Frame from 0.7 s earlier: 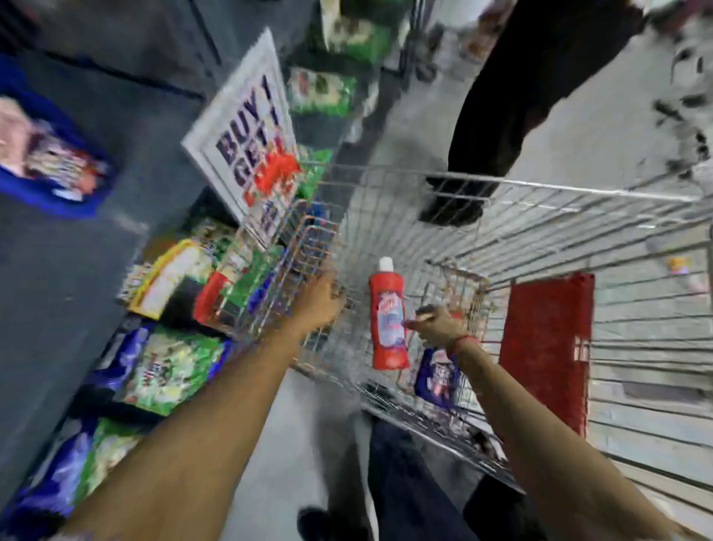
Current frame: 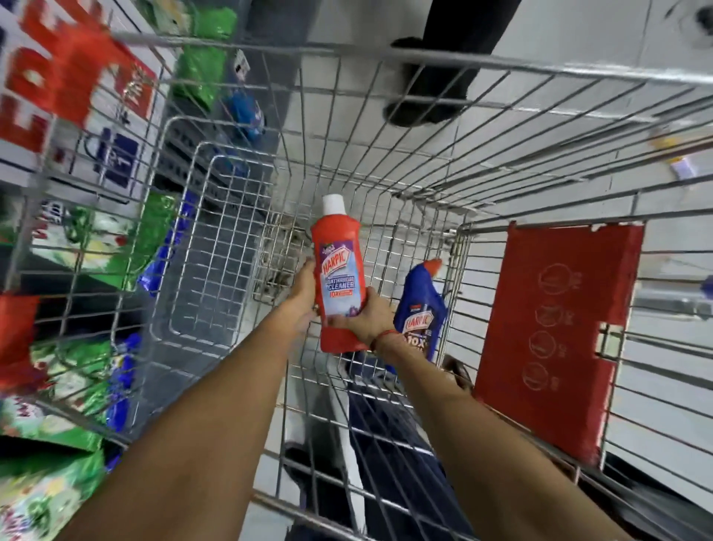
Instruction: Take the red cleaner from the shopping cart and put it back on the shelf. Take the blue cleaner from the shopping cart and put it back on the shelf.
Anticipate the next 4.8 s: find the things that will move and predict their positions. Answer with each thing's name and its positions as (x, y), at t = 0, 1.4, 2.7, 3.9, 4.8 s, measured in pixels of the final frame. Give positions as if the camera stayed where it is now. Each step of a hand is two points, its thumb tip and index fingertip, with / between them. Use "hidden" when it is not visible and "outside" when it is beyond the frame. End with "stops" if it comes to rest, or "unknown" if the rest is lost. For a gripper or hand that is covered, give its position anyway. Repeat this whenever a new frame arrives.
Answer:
red Harpic cleaner bottle: (339, 277) outside outside stops
blue Harpic cleaner bottle: (419, 315) hidden hidden (414, 318) (371, 303)

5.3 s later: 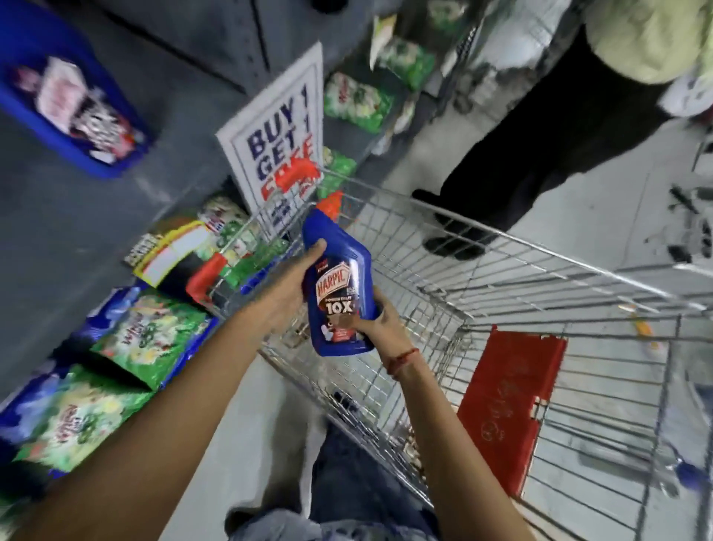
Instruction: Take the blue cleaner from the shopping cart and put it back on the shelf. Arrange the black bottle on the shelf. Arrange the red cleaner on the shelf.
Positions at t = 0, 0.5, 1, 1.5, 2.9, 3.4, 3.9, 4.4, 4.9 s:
blue Harpic cleaner bottle: (338, 282) (104, 236) outside outside outside outside stops
blue Harpic cleaner bottle: (69, 98) (69, 98) (69, 98) (69, 98) (63, 81) (65, 86) (65, 86) (65, 86) hidden
left hand: (327, 246)/(341, 258) (19, 209)/(50, 221) outside outside (12, 268)/outside outside outside outside outside
right hand: (334, 327)/(345, 293) (116, 312)/(104, 254) outside outside (84, 189)/(128, 92) outside outside outside outside

